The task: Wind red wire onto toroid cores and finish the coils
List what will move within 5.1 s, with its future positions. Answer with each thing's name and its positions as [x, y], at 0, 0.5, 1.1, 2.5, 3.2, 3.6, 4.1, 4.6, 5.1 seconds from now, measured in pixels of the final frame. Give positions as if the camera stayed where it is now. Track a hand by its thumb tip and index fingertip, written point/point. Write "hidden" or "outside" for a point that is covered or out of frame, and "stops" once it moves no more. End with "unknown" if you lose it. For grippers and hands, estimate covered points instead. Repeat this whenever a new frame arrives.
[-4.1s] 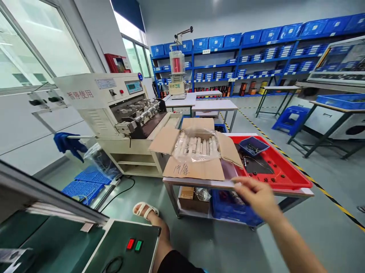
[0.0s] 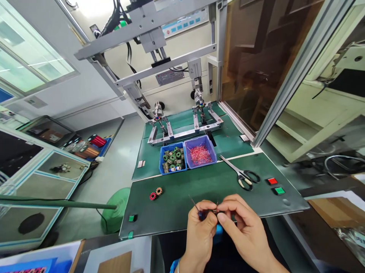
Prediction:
copper-wound toroid core: [215, 212] [214, 208] [213, 208] [215, 208] [216, 208] [218, 207] stops
thin metal awl with dark handle: [198, 209] [199, 206] [200, 203] [206, 197] [206, 198] [202, 199] [200, 202] [203, 198] [201, 204]
left hand: [214, 215]/[213, 208] [213, 207]/[212, 206] [208, 202]/[215, 208] [211, 197]/[217, 211] [214, 201]/[218, 209] [213, 201]/[214, 202] [214, 201]/[213, 203] [211, 197]/[213, 202] [215, 205]/[214, 200]
right hand: [220, 213]/[219, 215] [220, 205]/[217, 208] [230, 217]/[229, 225] [229, 195]/[229, 191] [227, 199]/[226, 206] [221, 210]/[217, 205] [221, 208]/[219, 212] [220, 206]/[219, 211] [223, 208]/[219, 205]

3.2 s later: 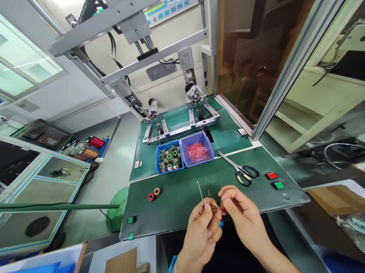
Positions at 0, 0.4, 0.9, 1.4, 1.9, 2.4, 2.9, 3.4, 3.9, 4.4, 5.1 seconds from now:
thin metal awl with dark handle: [202, 199] [199, 200] [197, 203] [200, 199] [197, 206] [199, 208] [199, 202] [197, 210] [202, 206] [204, 202] [197, 205]
left hand: [210, 202]/[215, 209] [210, 202]/[212, 202] [210, 203]/[211, 203] [208, 198]/[211, 202] [213, 207]/[212, 201] [215, 208]/[213, 202] [214, 203]/[213, 200] [218, 211]/[208, 201] [216, 207]/[217, 207] [216, 207]/[217, 206] [218, 213]/[210, 204]
right hand: [225, 199]/[224, 206] [218, 211]/[214, 206] [218, 209]/[217, 213] [218, 206]/[217, 212] [220, 208]/[217, 207] [223, 202]/[223, 215] [233, 199]/[231, 213] [222, 206]/[220, 211] [224, 203]/[222, 212] [226, 199]/[222, 205] [224, 209]/[227, 223]

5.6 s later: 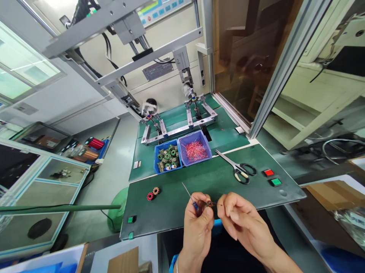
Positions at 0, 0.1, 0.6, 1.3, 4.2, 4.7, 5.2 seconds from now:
copper-wound toroid core: [210, 205] [212, 207] [210, 210] [207, 207] [143, 206] [164, 198] [168, 196]
thin metal awl with dark handle: [193, 202] [194, 204] [197, 206] [203, 206] [138, 199] [159, 192] [165, 193]
black-handled scissors: [236, 167] [236, 167] [236, 167] [236, 167] [236, 167] [236, 167] [271, 208]
left hand: [212, 207]/[205, 201] [214, 209]/[206, 203] [216, 212]/[209, 207] [218, 211]/[216, 204] [158, 197]/[158, 205] [169, 198]/[172, 202] [177, 192]/[176, 194]
right hand: [230, 209]/[229, 218] [227, 207]/[228, 219] [219, 213]/[212, 214] [217, 210]/[207, 211] unknown

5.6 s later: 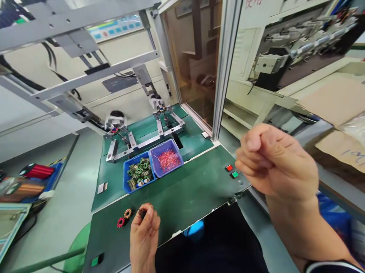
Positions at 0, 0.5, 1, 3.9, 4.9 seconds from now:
copper-wound toroid core: [143, 214] [171, 197] [196, 176] [158, 229] [156, 248]
thin metal awl with dark handle: [140, 213] [167, 193] [195, 173] [157, 221] [156, 233]
black-handled scissors: [235, 199] [201, 166] [202, 172] [211, 174] [211, 174]
left hand: [153, 206]/[152, 212] [184, 191]/[183, 193] [206, 174]/[204, 170] [150, 228]/[166, 223] [149, 253]/[160, 241]
right hand: [259, 133]/[251, 150] [191, 120]/[194, 142] [246, 203]/[245, 239] unknown

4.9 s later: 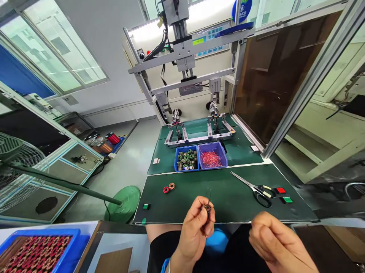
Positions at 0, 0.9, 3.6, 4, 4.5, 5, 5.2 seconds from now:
copper-wound toroid core: [208, 209] [208, 205] [263, 214] [268, 221] [220, 204] [219, 213] [220, 216]
thin metal awl with dark handle: [209, 199] [214, 199] hidden outside [237, 231] [231, 221] [231, 222]
left hand: [206, 206]/[208, 208] [208, 204]/[211, 203] [268, 213]/[264, 214] [270, 219]/[267, 219] [221, 202]/[229, 205] [220, 214]/[227, 216] [222, 218]/[227, 221]
right hand: [264, 230]/[259, 251] [213, 197]/[215, 211] unknown

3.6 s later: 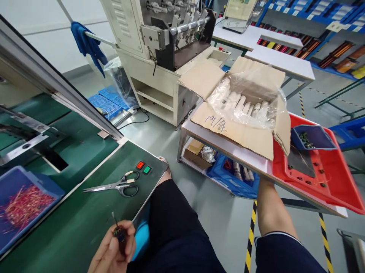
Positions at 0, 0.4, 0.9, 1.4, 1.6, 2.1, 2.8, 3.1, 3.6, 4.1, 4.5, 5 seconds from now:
copper-wound toroid core: [119, 232] [125, 234] outside outside outside outside outside outside outside outside outside outside
thin metal awl with dark handle: hidden [180, 206] outside outside outside outside outside outside outside outside outside outside
left hand: [116, 232]/[127, 221] [119, 238]/[129, 226] outside outside outside outside outside outside outside outside outside outside

